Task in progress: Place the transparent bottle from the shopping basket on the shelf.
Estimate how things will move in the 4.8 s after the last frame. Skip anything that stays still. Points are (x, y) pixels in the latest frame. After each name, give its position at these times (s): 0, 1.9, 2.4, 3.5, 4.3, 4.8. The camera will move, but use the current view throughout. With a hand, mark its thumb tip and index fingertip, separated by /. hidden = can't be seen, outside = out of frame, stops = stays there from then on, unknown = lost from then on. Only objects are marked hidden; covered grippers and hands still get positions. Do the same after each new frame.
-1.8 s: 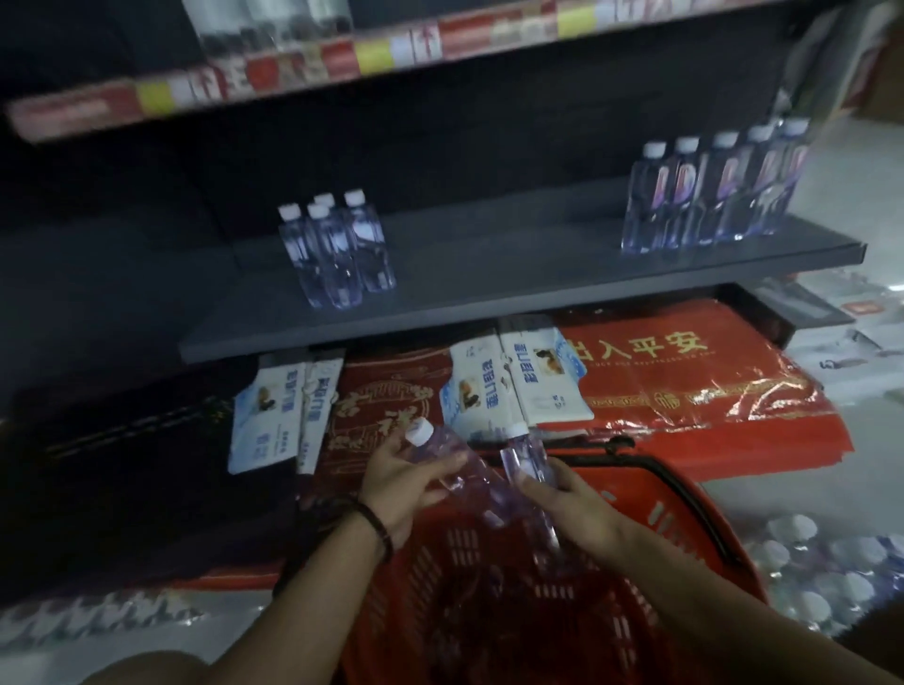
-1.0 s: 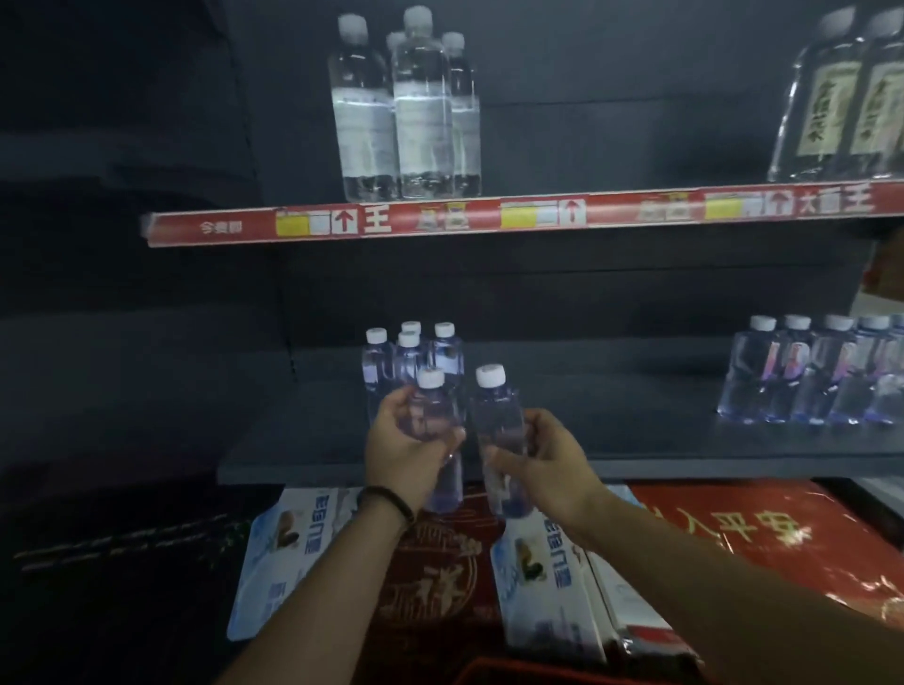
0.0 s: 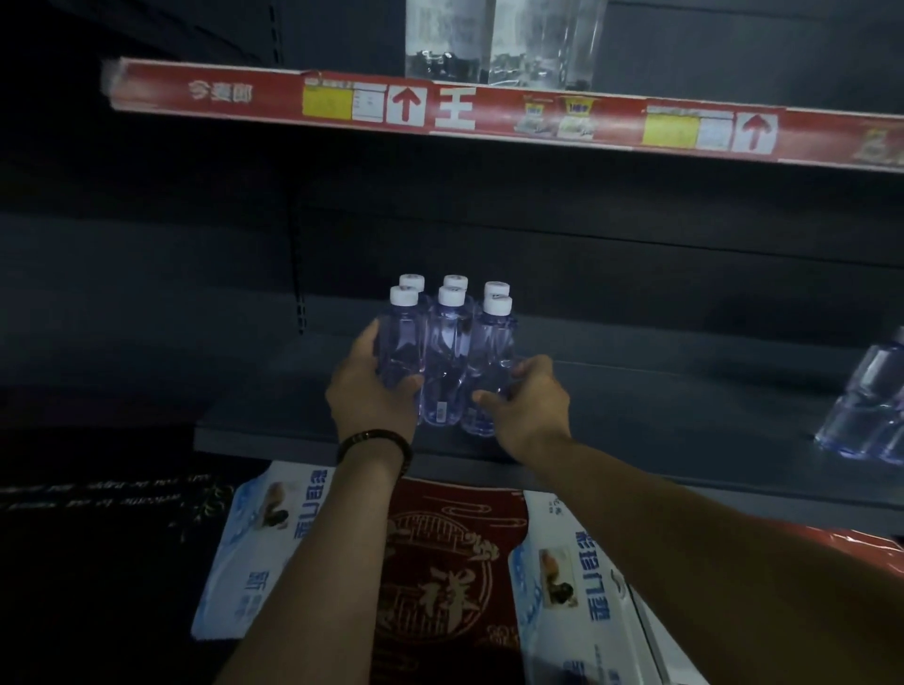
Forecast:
small purple-tinted bottle: (403, 353) hidden (386, 341) stops
small purple-tinted bottle: hidden hidden outside (400, 373) (410, 357) (413, 361)
small purple-tinted bottle: hidden hidden outside (485, 381) (460, 363) (461, 366)
left hand: (415, 383)/(389, 325) outside outside (422, 382)/(393, 355) (419, 399)/(392, 354) (502, 453)/(485, 431)

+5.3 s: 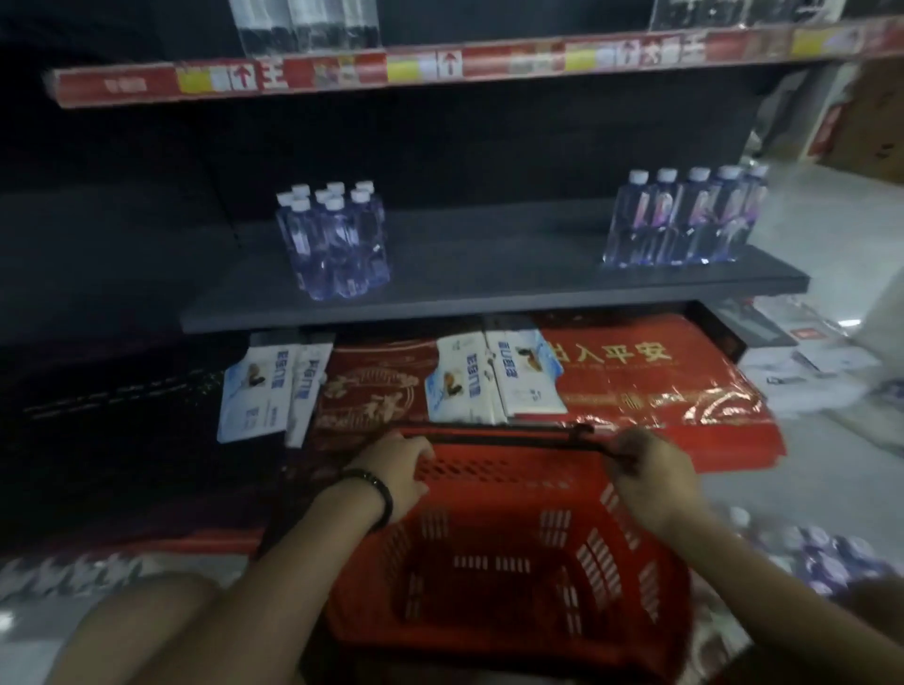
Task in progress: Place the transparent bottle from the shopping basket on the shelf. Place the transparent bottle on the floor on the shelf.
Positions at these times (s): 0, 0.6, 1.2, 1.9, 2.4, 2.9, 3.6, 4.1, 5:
red shopping basket: (506, 551) (463, 541) (284, 555) outside outside outside hidden hidden hidden
clear bottle with white label: hidden hidden hidden hidden hidden hidden (751, 646) (754, 666) (746, 518)
clear bottle with white label: hidden hidden hidden hidden hidden hidden outside outside (821, 556)
left hand: (428, 484)/(430, 456) (419, 556)/(398, 522) (397, 577)/(378, 537) (175, 625)/(172, 609) (246, 551)/(236, 530) (558, 471)/(555, 473) (735, 656)/(735, 626) outside/(768, 643) (785, 526)/(765, 500)
right hand: (613, 470)/(609, 458) (623, 522)/(614, 513) (432, 503)/(435, 480) (210, 611)/(186, 552) (254, 534)/(254, 540) (664, 442)/(650, 447) outside outside (791, 531)/(799, 522)

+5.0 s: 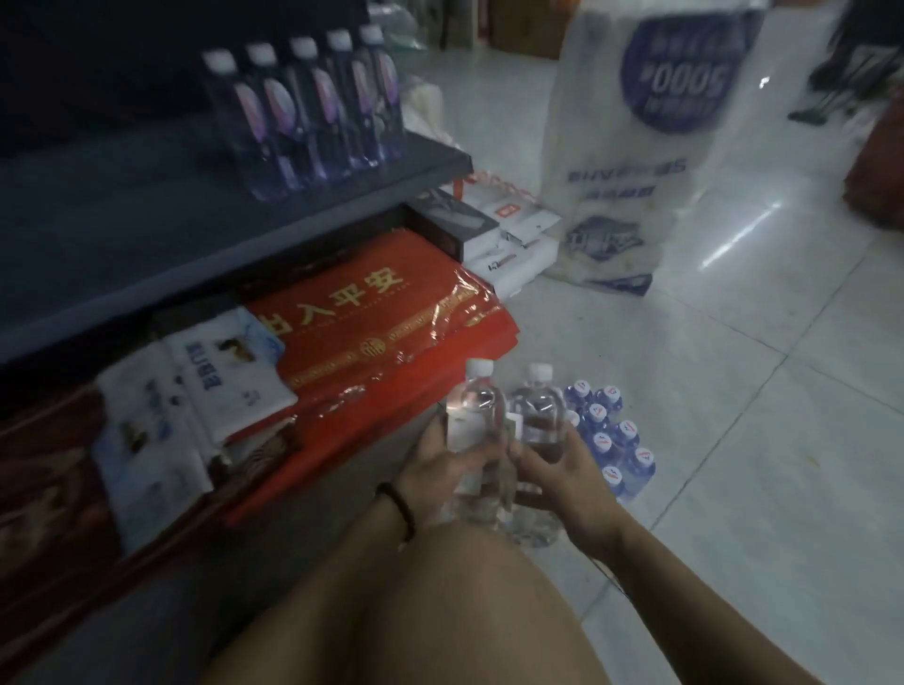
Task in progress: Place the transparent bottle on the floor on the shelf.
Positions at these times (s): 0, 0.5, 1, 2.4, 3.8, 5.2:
clear bottle with white label: (475, 445) outside hidden hidden hidden hidden
clear bottle with white label: (535, 455) (57, 263) hidden hidden hidden hidden
left hand: (503, 439)/(488, 414) outside unknown
right hand: (507, 444)/(517, 423) (2, 344)/(55, 230) unknown

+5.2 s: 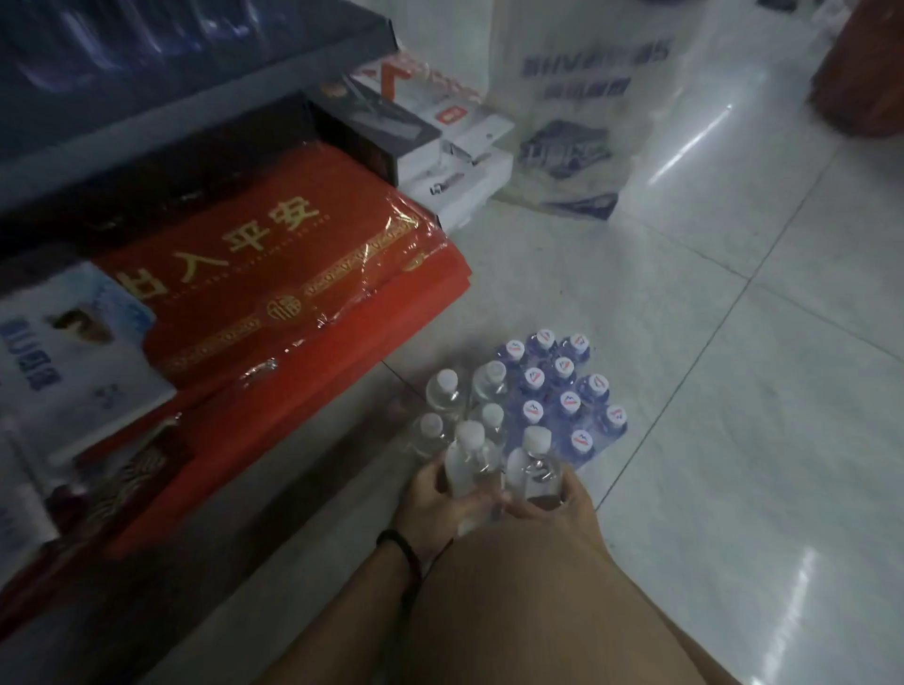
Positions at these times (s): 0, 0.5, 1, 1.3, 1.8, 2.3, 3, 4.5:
clear bottle with white label: (473, 473) (195, 425) hidden hidden hidden hidden hidden hidden
clear bottle with white label: (535, 476) (359, 384) hidden hidden hidden hidden hidden hidden
left hand: (498, 500)/(487, 466) (292, 419)/(160, 276) unknown
right hand: (494, 497)/(517, 465) (364, 405)/(338, 320) unknown

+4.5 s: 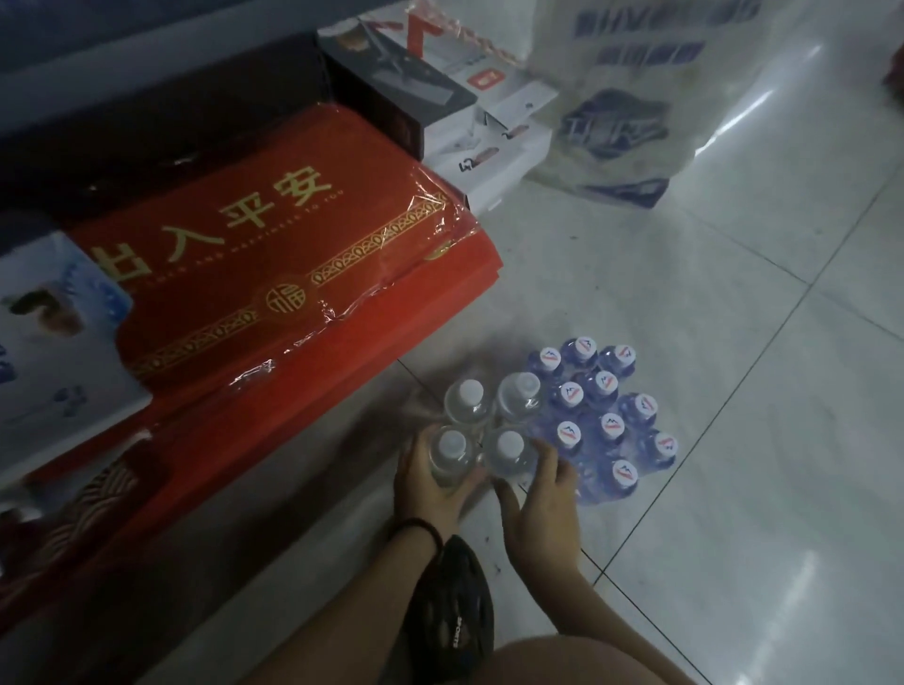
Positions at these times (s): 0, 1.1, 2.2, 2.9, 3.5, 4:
clear bottle with white label: (452, 458) (433, 485) hidden hidden hidden hidden
clear bottle with white label: (508, 456) (489, 507) hidden hidden hidden hidden
left hand: (493, 474)/(453, 430) (457, 476)/(443, 455) unknown
right hand: (497, 482)/(529, 444) (447, 516)/(482, 479) unknown

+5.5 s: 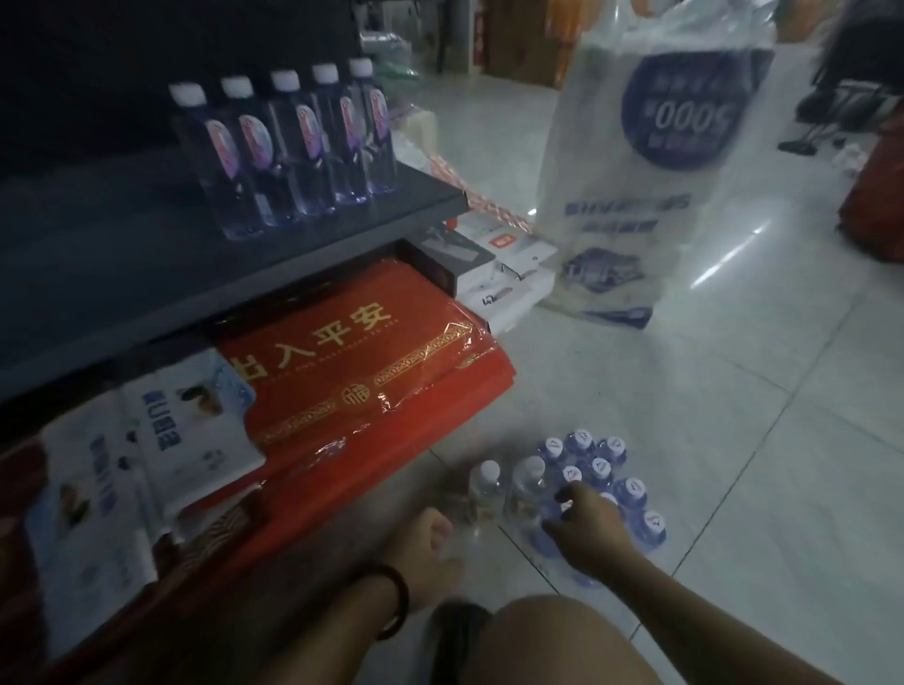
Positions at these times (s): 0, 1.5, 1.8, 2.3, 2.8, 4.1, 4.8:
clear bottle with white label: (486, 494) (438, 525) (435, 531) (357, 487) hidden hidden hidden
clear bottle with white label: (527, 490) (484, 529) (473, 537) (412, 472) hidden hidden hidden
left hand: (471, 569)/(452, 541) (469, 551)/(439, 508) (455, 549)/(435, 531) (405, 487)/(394, 455) outside unknown
right hand: (543, 520)/(548, 507) (479, 570)/(487, 520) (464, 569)/(478, 530) (413, 478)/(410, 449) outside outside outside

